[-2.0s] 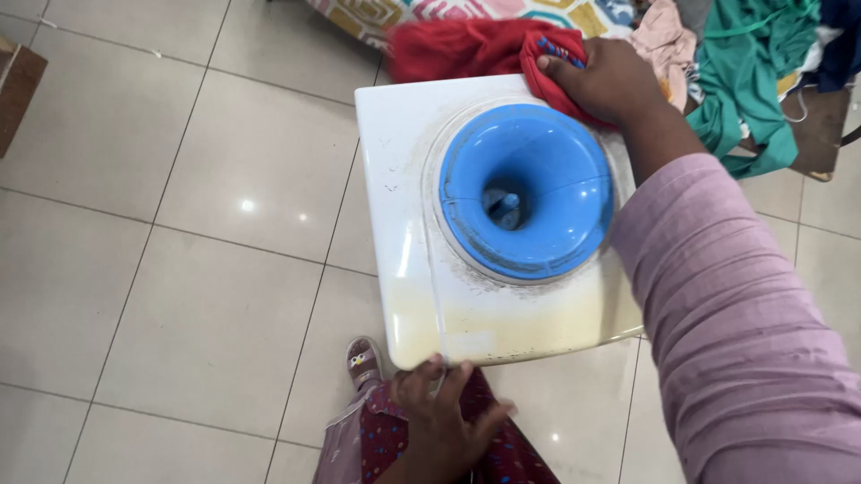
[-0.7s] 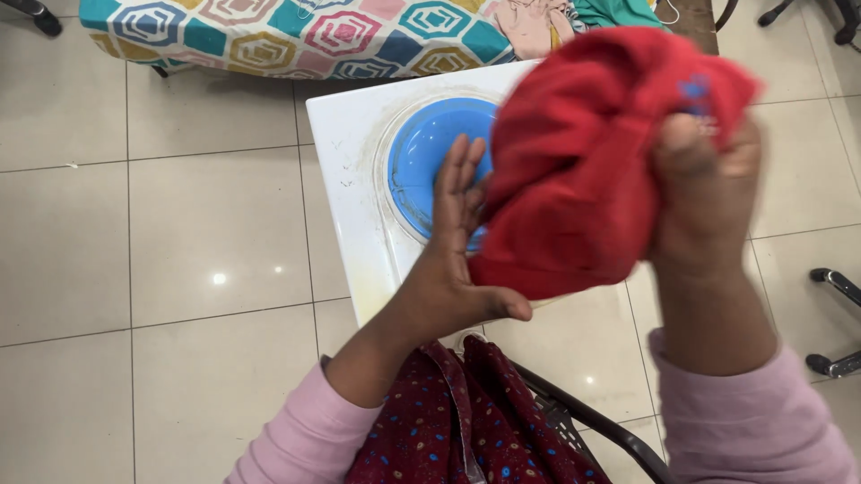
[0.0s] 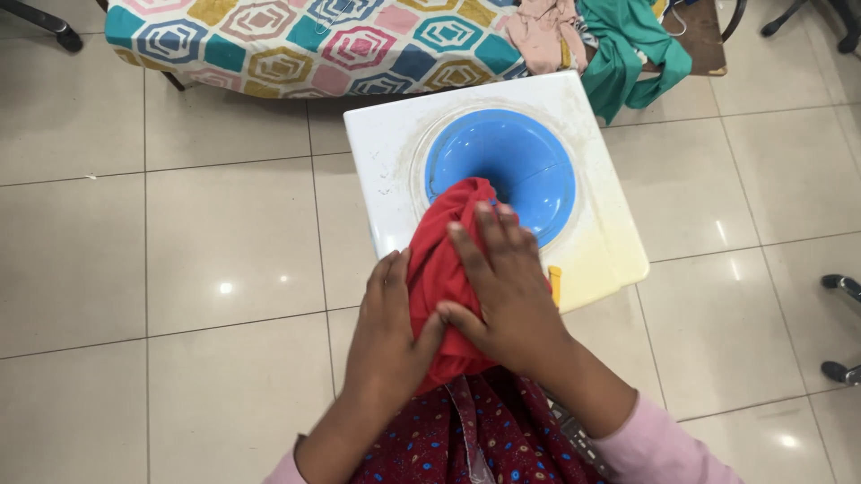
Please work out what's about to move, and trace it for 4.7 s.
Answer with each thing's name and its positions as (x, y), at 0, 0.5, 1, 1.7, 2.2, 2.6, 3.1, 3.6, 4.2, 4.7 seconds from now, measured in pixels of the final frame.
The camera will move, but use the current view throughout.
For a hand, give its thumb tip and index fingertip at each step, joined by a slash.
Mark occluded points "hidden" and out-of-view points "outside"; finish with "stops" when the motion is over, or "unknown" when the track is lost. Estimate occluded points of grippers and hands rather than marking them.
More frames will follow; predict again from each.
red garment with yellow drawstrings: (451, 276) (432, 263) (402, 176) (406, 172) (451, 101) (492, 101) (527, 117) (568, 223) (454, 277) (404, 265)
left hand: (441, 312)/(402, 248) (422, 336)/(376, 269) (468, 244)/(374, 173) (413, 124)/(383, 93) (498, 62)/(462, 54) (571, 59)/(509, 54) (610, 120)/(563, 77) (661, 270)/(610, 216) (500, 326)/(461, 268) (397, 289)/(370, 245)
right hand: (440, 307)/(458, 224) (403, 258)/(381, 195) (357, 199)/(348, 131) (406, 137)/(385, 109) (473, 79)/(465, 64) (533, 69)/(528, 65) (565, 123)/(568, 94) (615, 249)/(617, 226) (468, 316)/(477, 271) (391, 289)/(384, 239)

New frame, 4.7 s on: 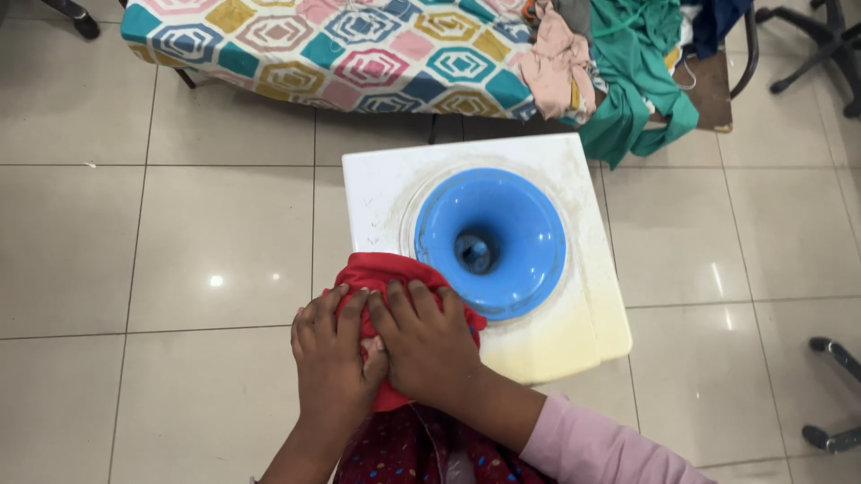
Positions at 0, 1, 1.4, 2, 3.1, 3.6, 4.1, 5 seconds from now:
red garment with yellow drawstrings: (393, 316) (393, 146) (482, 137) (513, 135) (542, 292) (406, 339) (392, 308) (389, 157)
left hand: (383, 338)/(361, 290) (450, 104)/(425, 102) (545, 99)/(514, 99) (583, 129)/(556, 95) (608, 357)/(574, 300) (450, 417)/(402, 351) (426, 354)/(333, 272) (462, 155)/(402, 97)
right hand: (377, 340)/(376, 288) (446, 108)/(441, 106) (536, 104)/(541, 108) (566, 130)/(580, 109) (574, 337)/(583, 296) (412, 415)/(417, 340) (367, 337)/(347, 273) (420, 125)/(420, 97)

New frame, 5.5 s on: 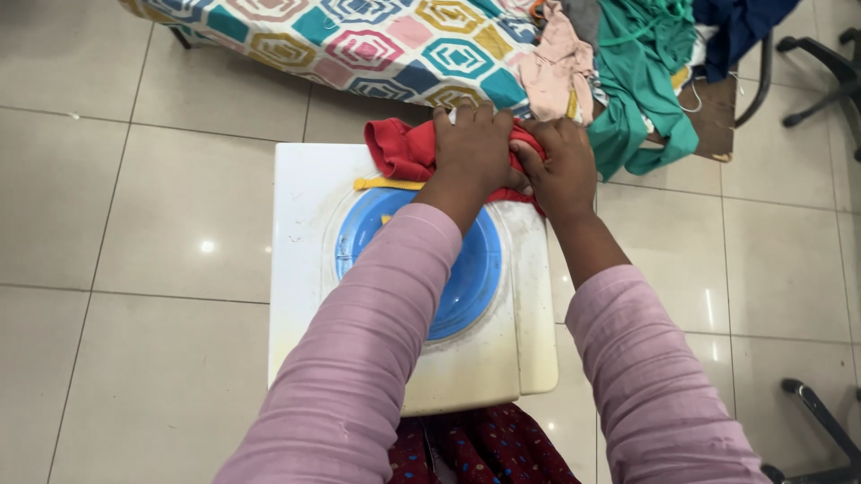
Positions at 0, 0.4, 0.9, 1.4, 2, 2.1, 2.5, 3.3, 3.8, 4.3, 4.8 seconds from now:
red garment with yellow drawstrings: (464, 159) (485, 182) (508, 289) (424, 351) (329, 326) (331, 325) (330, 255) (363, 159) (462, 168) (504, 213) (502, 312)
left hand: (525, 195)/(503, 115) (541, 247)/(543, 154) (558, 371)/(553, 279) (436, 421)/(433, 352) (347, 398)/(292, 327) (347, 367)/(285, 310) (347, 262)/(314, 237) (448, 160)/(404, 111) (532, 201)/(515, 124) (575, 287)/(566, 229) (532, 377)/(533, 313)
right hand: (513, 144)/(522, 123) (542, 203)/(553, 180) (561, 324)/(570, 296) (430, 403)/(449, 355) (295, 380)/(299, 326) (286, 351)/(280, 306) (290, 246)/(276, 222) (427, 128)/(420, 102) (525, 168)/(527, 138) (566, 271)/(565, 245) (528, 350)/(541, 315)

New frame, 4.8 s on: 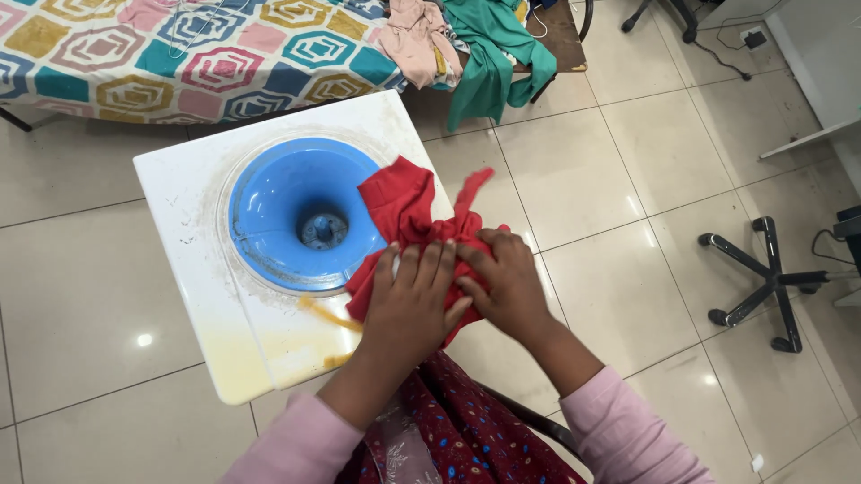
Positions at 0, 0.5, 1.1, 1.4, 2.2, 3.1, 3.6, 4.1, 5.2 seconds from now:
red garment with yellow drawstrings: (424, 255) (361, 309) (316, 292) (317, 286) (334, 234) (323, 268) (283, 213) (314, 174) (299, 185)
left hand: (468, 299)/(447, 243) (370, 385)/(344, 334) (336, 349)/(273, 291) (348, 322)/(301, 262) (374, 222)/(353, 260) (347, 297)/(326, 259) (344, 263)/(263, 180) (330, 229)/(329, 129) (327, 227)/(292, 149)
right hand: (462, 282)/(460, 246) (365, 364)/(361, 333) (330, 339)/(305, 286) (324, 323)/(318, 257) (349, 229)/(343, 218) (337, 262)/(351, 259) (340, 228)/(285, 183) (353, 220)/(353, 142) (335, 223)/(318, 150)

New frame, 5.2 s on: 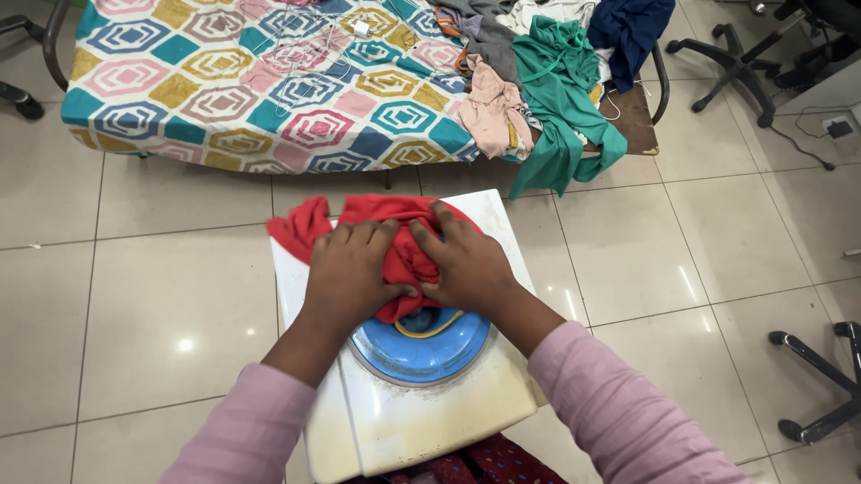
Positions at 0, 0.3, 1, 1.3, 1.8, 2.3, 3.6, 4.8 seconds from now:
red garment with yellow drawstrings: (393, 253) (360, 272) (391, 350) (432, 358) (418, 319) (405, 236) (307, 265) (417, 365)
left hand: (411, 294)/(393, 222) (396, 311)/(361, 247) (390, 408)/(374, 318) (447, 440)/(430, 337) (488, 377)/(485, 280) (477, 269)/(458, 171) (292, 332)/(240, 270) (465, 385)/(461, 381)
right hand: (417, 290)/(414, 224) (408, 289)/(378, 236) (385, 383)/(404, 320) (449, 393)/(467, 333) (484, 325)/(490, 279) (446, 215)/(450, 186) (251, 295)/(258, 239) (473, 397)/(475, 381)

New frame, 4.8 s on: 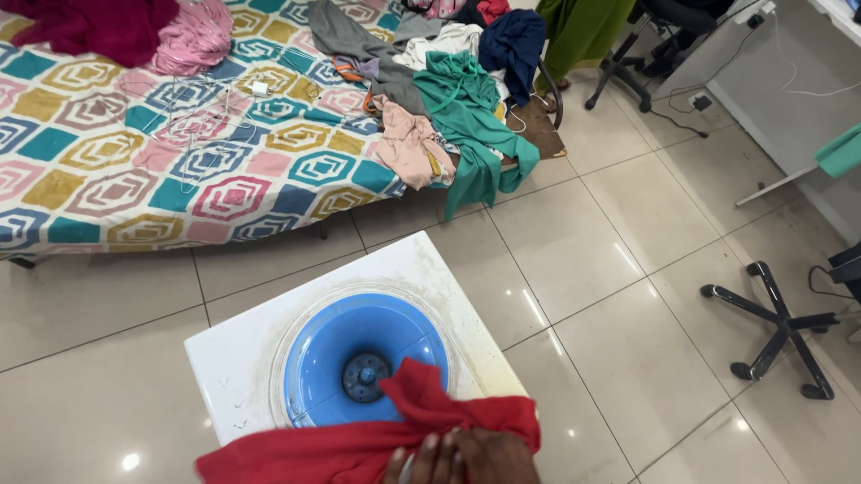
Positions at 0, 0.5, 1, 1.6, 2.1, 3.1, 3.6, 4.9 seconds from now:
red garment with yellow drawstrings: (397, 437) (412, 374) (392, 315) (289, 323) (238, 368) outside outside (421, 454)
left hand: (452, 446)/(447, 445) (502, 441)/(490, 341) (446, 346)/(410, 264) (322, 325)/(280, 270) (249, 405)/(191, 339) outside outside outside/(477, 395)
right hand: (463, 451)/(461, 433) (497, 376)/(493, 326) (416, 300)/(417, 261) (286, 294)/(290, 269) (203, 360)/(218, 326) outside outside (482, 452)/(494, 380)

